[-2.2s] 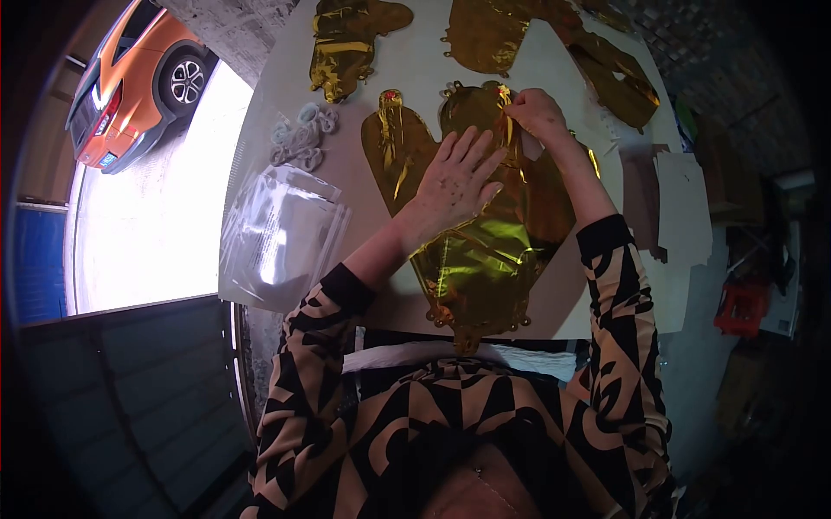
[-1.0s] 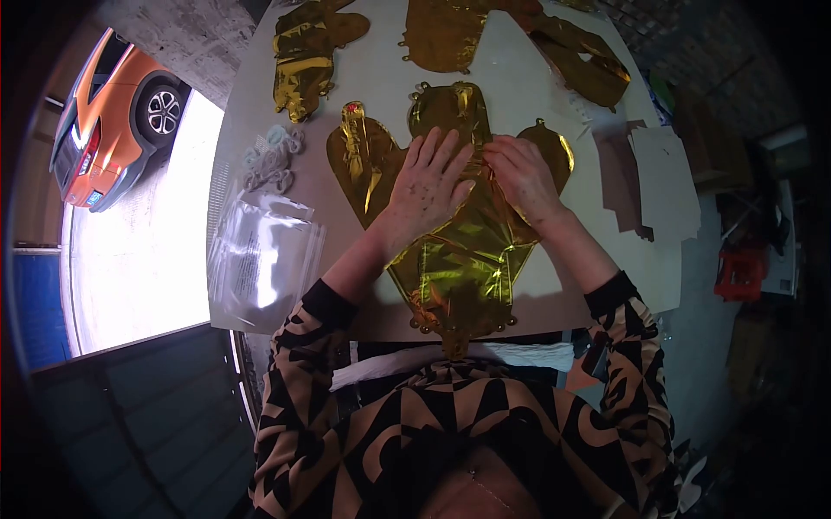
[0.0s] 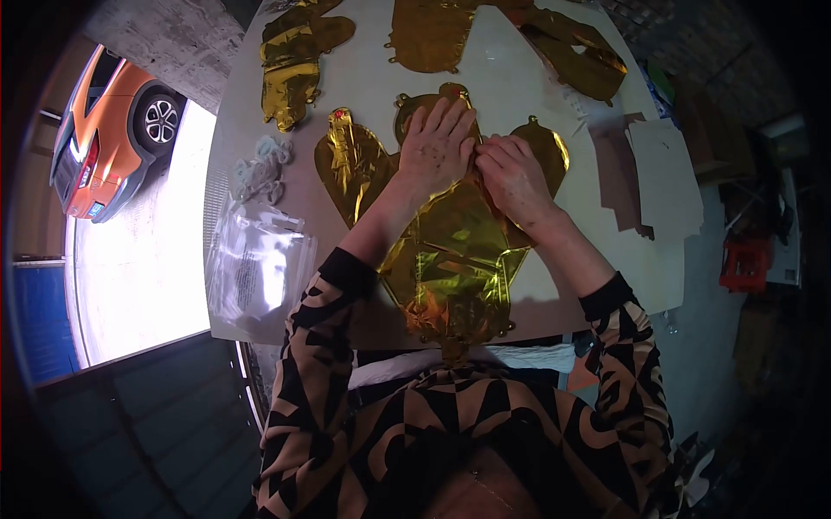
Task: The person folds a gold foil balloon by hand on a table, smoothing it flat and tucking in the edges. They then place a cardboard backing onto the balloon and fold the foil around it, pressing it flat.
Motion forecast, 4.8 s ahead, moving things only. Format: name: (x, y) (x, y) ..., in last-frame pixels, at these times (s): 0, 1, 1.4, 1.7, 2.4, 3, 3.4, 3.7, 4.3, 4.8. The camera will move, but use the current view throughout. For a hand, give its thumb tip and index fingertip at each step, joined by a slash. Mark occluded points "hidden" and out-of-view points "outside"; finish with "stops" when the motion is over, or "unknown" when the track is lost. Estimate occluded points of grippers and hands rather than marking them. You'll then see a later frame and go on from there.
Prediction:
gold foil balloon: (452, 223) (455, 228) (451, 227) (452, 228) (446, 226) (432, 222) (442, 241) stops
left hand: (468, 139)/(471, 109) (470, 143)/(468, 110) (467, 154)/(468, 112) (468, 155)/(471, 111) (473, 141)/(473, 109) (406, 82)/(404, 49) (477, 186)/(486, 154) (476, 183)/(488, 152) (475, 184)/(487, 152) (472, 189)/(478, 157)
right hand: (486, 172)/(480, 161) (519, 133)/(518, 134) (517, 151)/(523, 137) (508, 214)/(504, 179) (465, 241)/(476, 189) (461, 241)/(476, 189) (463, 240)/(477, 189) (466, 260)/(482, 207) (481, 320)/(495, 271) (489, 167)/(478, 157)

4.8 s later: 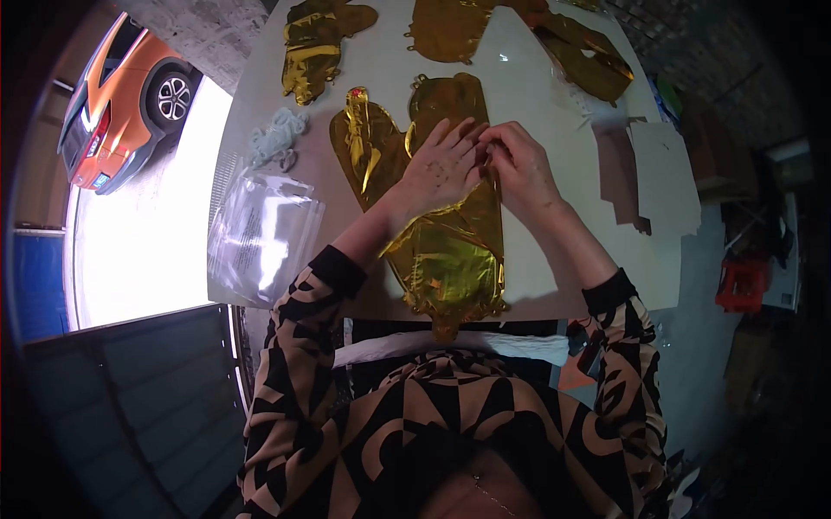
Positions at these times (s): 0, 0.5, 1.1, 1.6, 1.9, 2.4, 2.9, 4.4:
left hand: (478, 171)/(486, 142) (482, 169)/(476, 127) (444, 182)/(441, 141) (426, 174)/(417, 136) (424, 166)/(409, 135) (439, 152)/(423, 147) (429, 140)/(420, 147) (446, 169)/(443, 129)
right hand: (496, 149)/(487, 139) (485, 132)/(482, 126) (470, 155)/(468, 145) (467, 161)/(463, 144) (467, 161)/(463, 142) (471, 160)/(466, 141) (468, 162)/(458, 137) (447, 178)/(445, 137)

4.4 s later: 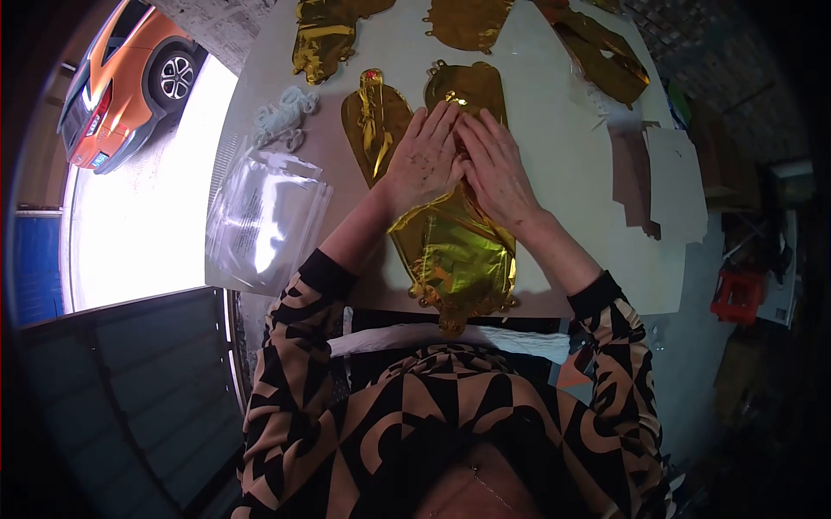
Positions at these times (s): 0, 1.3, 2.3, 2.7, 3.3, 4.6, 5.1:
gold foil balloon: (457, 204) (448, 198) (458, 194) (465, 192) stops
left hand: (462, 158)/(460, 117) (388, 127)/(381, 135) (422, 126)/(429, 92) (427, 160)/(427, 122) (439, 156)/(443, 120) (458, 169)/(454, 125) (458, 169)/(453, 123)
right hand: (462, 167)/(464, 126) (445, 179)/(451, 131) (448, 175)/(449, 130) (455, 174)/(451, 133) (457, 173)/(452, 130) (496, 177)/(496, 133) (454, 151)/(451, 107)

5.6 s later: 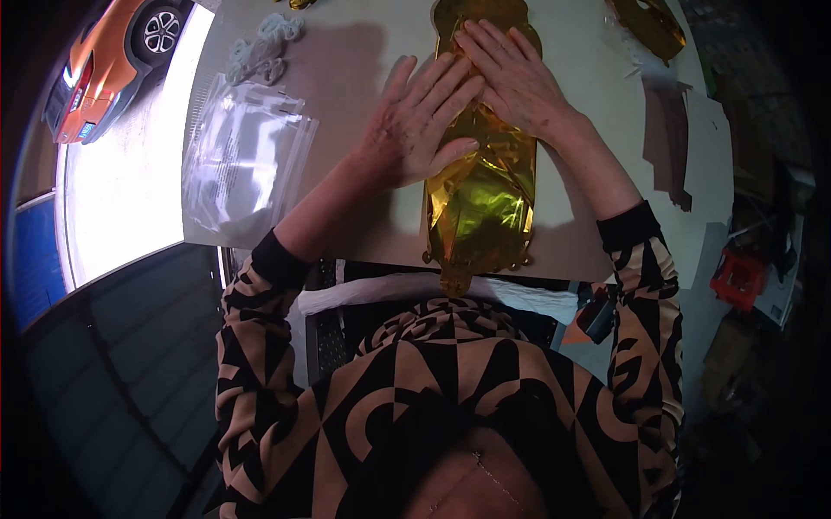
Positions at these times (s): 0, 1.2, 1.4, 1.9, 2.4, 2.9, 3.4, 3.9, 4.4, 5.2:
gold foil balloon: (483, 136) (486, 126) (485, 121) (490, 131) (491, 128) (491, 126) (496, 122) (494, 117) (492, 120) (494, 128)
left hand: (471, 140)/(477, 78) (484, 218)/(521, 173) (485, 209)/(521, 161) (486, 154)/(479, 86) (484, 151)/(485, 92) (497, 127)/(496, 71) (500, 133)/(500, 73) (503, 135)/(507, 76) (503, 136)/(511, 87) (497, 131)/(510, 85)
right hand: (467, 83)/(460, 34) (463, 84)/(462, 34) (464, 84)/(462, 33) (474, 84)/(463, 34) (529, 30)/(539, 22) (520, 34)/(532, 32) (520, 16)/(521, 9) (503, 3)/outside outside (564, 54)/(583, 13)

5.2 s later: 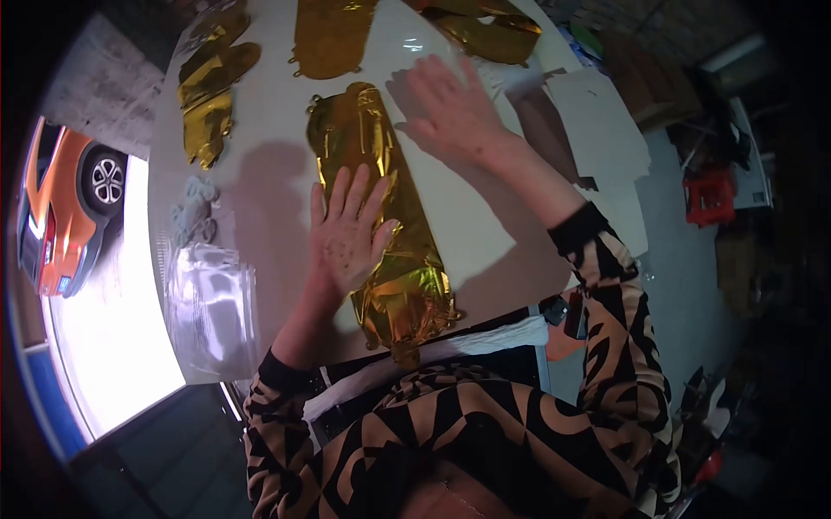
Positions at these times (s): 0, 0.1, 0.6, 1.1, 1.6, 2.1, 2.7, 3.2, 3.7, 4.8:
gold foil balloon: (386, 218) (388, 218) (388, 227) (387, 247) (387, 247) (387, 247) (383, 243) (387, 249) (384, 246) (365, 141)
white cardboard backing card: (597, 126) (597, 126) (597, 129) (380, 147) (337, 158) (353, 163) (354, 162) (360, 168) (357, 168) (291, 153)
left hand: (387, 221)/(381, 177) (387, 220)/(380, 177) (388, 220)/(375, 174) (383, 197)/(397, 170) (295, 154)/(300, 152) (324, 160)/(296, 142) (376, 190)/(378, 153) (377, 190)/(379, 154) (375, 190)/(376, 151) (336, 169)/(340, 173)
right hand: (419, 121)/(419, 75) (481, 122)/(491, 70) (580, 161)/(587, 158) (436, 225)/(430, 176) (440, 234)/(421, 214) (409, 205)/(389, 190) (408, 206)/(386, 190) (442, 347)/(394, 302) (410, 331)/(382, 319) (378, 93)/(353, 91)

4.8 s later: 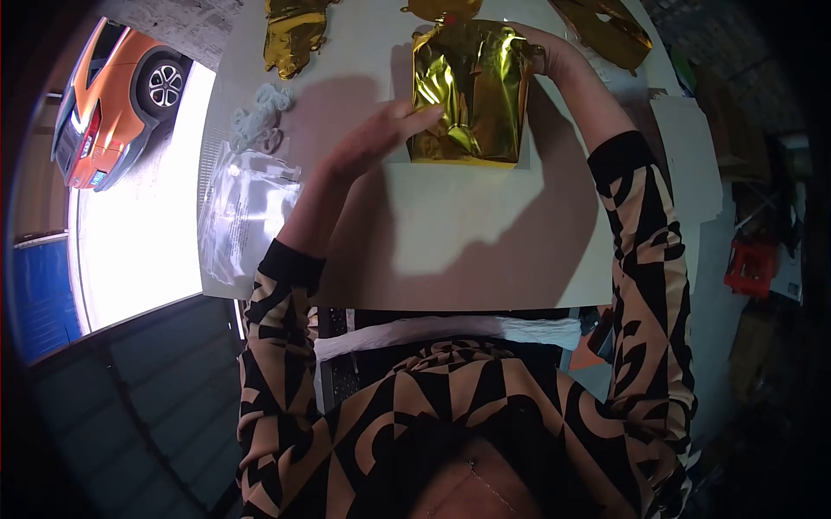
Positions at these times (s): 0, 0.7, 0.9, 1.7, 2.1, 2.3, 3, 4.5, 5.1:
white cardboard backing card: (401, 80) (401, 80) (401, 80) (401, 80) (394, 74) stops
left hand: (436, 111)/(432, 118) (433, 95)/(451, 101) (439, 101)/(453, 99) (428, 97)/(443, 85) (416, 140)/(430, 106) (417, 152)/(438, 125) (416, 148)/(432, 124) (420, 127)/(409, 127) (417, 123)/(405, 125)
right hand: (494, 51)/(467, 42) (506, 74)/(491, 84) (486, 85)/(470, 93) (480, 104)/(471, 105) (480, 101)/(468, 102) (477, 99)/(466, 101) (476, 82)/(466, 86) (483, 87)/(476, 89) (490, 111)/(488, 110)

